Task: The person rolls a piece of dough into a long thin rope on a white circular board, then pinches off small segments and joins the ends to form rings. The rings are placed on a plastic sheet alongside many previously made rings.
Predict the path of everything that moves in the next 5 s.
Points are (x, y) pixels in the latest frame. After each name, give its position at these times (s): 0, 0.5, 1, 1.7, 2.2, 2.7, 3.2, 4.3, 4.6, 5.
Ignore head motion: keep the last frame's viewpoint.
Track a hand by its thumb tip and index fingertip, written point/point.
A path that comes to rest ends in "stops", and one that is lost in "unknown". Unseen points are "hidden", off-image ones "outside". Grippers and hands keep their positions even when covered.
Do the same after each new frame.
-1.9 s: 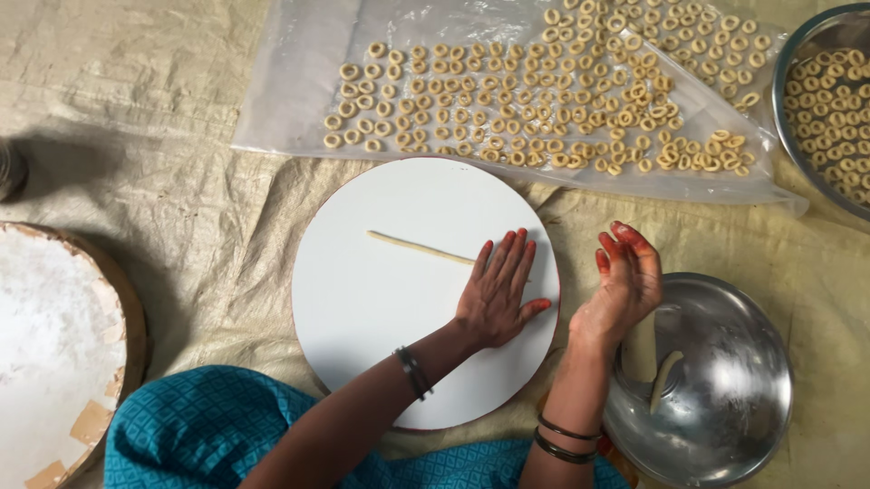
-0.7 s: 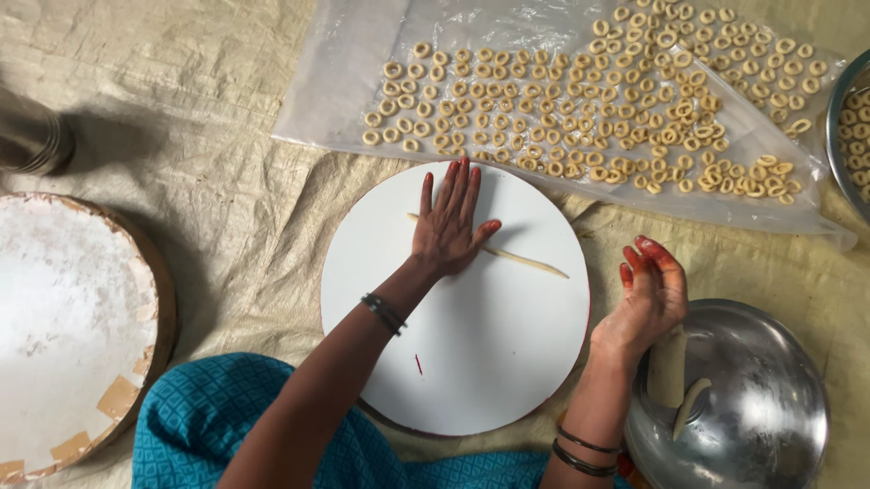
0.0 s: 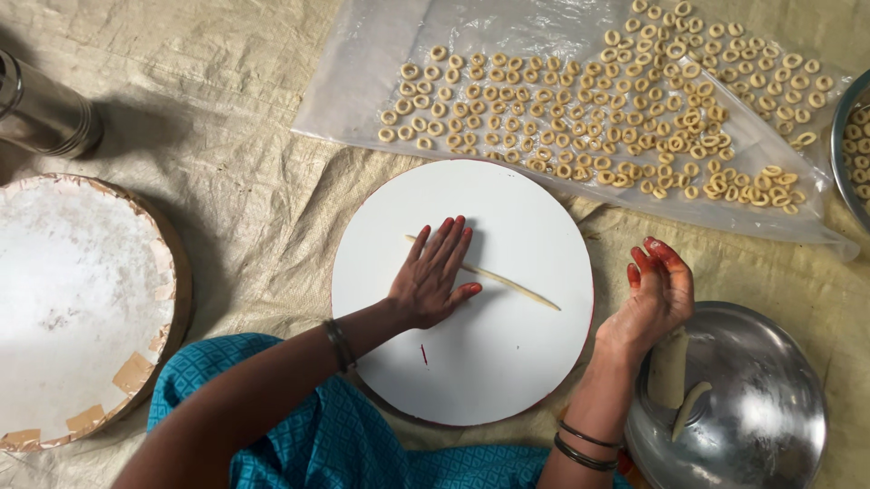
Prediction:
thin dough rope: (485, 273) (501, 242) (477, 288) (487, 259) (494, 250) (481, 272) (494, 234) (490, 233) (472, 268) (479, 250)
left hand: (478, 288)/(465, 231) (497, 183)/(473, 125) (448, 287)/(444, 229) (477, 226)/(462, 169) (487, 195)/(458, 143) (476, 262)/(466, 201) (531, 192)/(504, 137) (570, 234)/(554, 176) (525, 320)/(516, 257) (554, 274)/(539, 214)

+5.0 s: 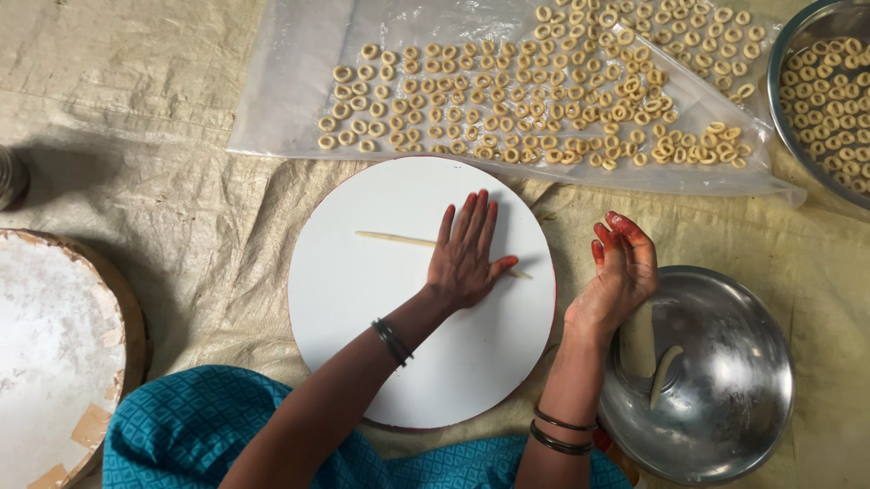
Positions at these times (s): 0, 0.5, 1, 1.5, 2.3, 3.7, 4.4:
thin dough rope: (439, 246) (446, 232) (439, 260) (454, 221) (443, 244) (447, 263) (451, 244)
left hand: (517, 260)/(494, 202) (551, 253)/(530, 195) (537, 313)/(519, 254) (566, 229)/(543, 174) (538, 255)/(517, 197) (505, 256)/(482, 197) (470, 205)/(444, 151)

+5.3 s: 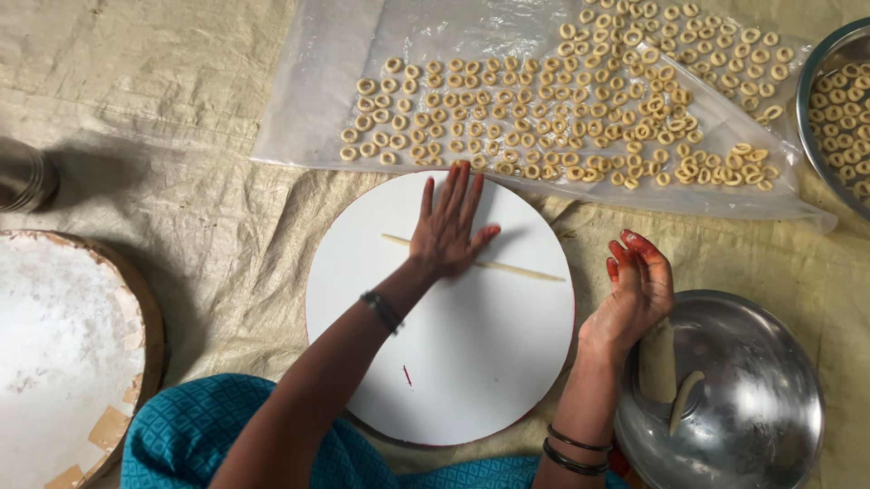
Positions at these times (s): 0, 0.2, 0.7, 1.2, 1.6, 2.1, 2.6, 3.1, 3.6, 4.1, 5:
thin dough rope: (476, 264) (467, 287) (475, 253) (466, 287) (478, 242) (470, 275) (470, 275) (470, 275) (493, 269) (485, 280) (487, 287)
left hand: (498, 227)/(477, 172) (486, 288)/(468, 228) (491, 191)/(464, 141) (455, 281)/(440, 224) (472, 189)/(444, 138) (329, 216)/(337, 196) (266, 236)/(319, 219) (261, 194)/(311, 174) (281, 201)/(323, 180) (293, 200)/(336, 181) (297, 201)/(336, 184)
right hand: (628, 255)/(632, 241) (628, 256)/(634, 241) (626, 254)/(633, 241) (625, 254)/(632, 241) (623, 255)/(629, 242) (611, 253)/(616, 239) (548, 254)/(542, 244) (423, 264)/(426, 250) (425, 257)/(428, 251) (423, 258)/(428, 247) (399, 253)/(406, 214)

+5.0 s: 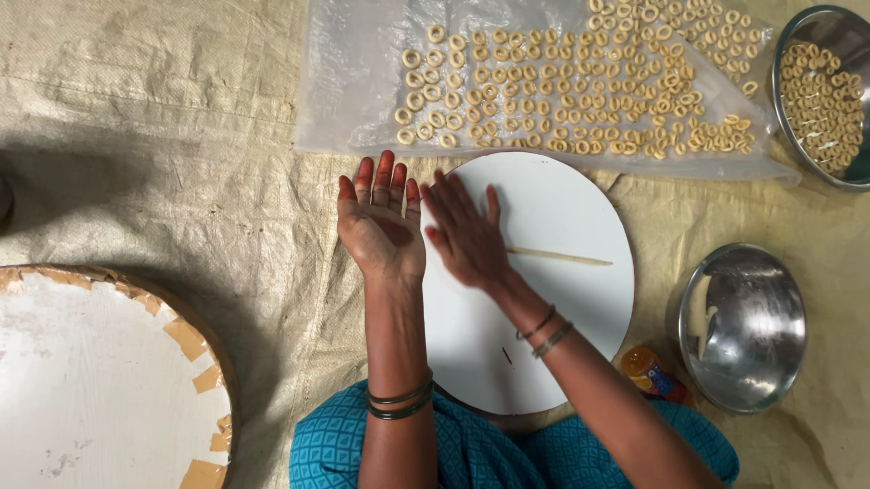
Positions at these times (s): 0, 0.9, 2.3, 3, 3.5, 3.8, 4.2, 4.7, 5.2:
thin dough rope: (527, 251) (529, 250) (529, 234) (523, 236) (525, 273) (529, 243) (528, 257) (533, 238) (532, 266)
left hand: (340, 183)/(369, 158) (348, 184)/(375, 160) (355, 183)/(383, 162) stops
right hand: (427, 227)/(427, 186) (491, 228)/(496, 186) (545, 188)/(556, 150) (558, 174)/(569, 135) (569, 268)/(578, 224) (573, 187)/(591, 149) (569, 241)/(579, 200) (595, 168)/(612, 132) (594, 238)/(610, 198)

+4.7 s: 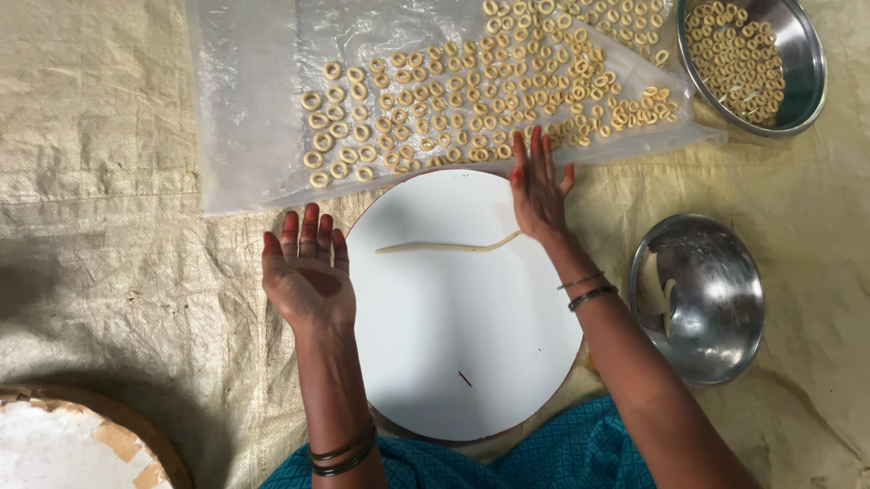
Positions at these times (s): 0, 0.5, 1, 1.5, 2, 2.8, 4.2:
thin dough rope: (473, 247) (478, 275) (484, 255) (482, 275) (474, 255) (469, 248) (462, 284)
right hand: (511, 169)/(520, 131) (527, 235)/(534, 193) (540, 172)/(551, 136) (480, 256)/(482, 212) (444, 191)/(449, 148) (411, 196)/(413, 154) (370, 309)/(363, 258)

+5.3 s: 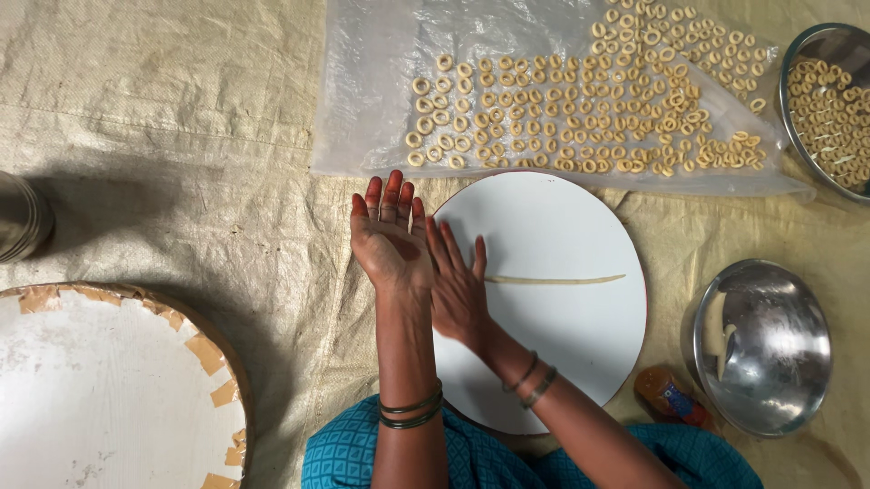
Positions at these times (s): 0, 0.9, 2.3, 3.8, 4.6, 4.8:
thin dough rope: (525, 280) (519, 276) (513, 247) (503, 263) (492, 255) (492, 255)
right hand: (409, 286)/(416, 236) (449, 267)/(456, 224) (470, 180)/(478, 142) (503, 215)/(517, 177) (634, 279)/(613, 281) (649, 277)/(627, 290)

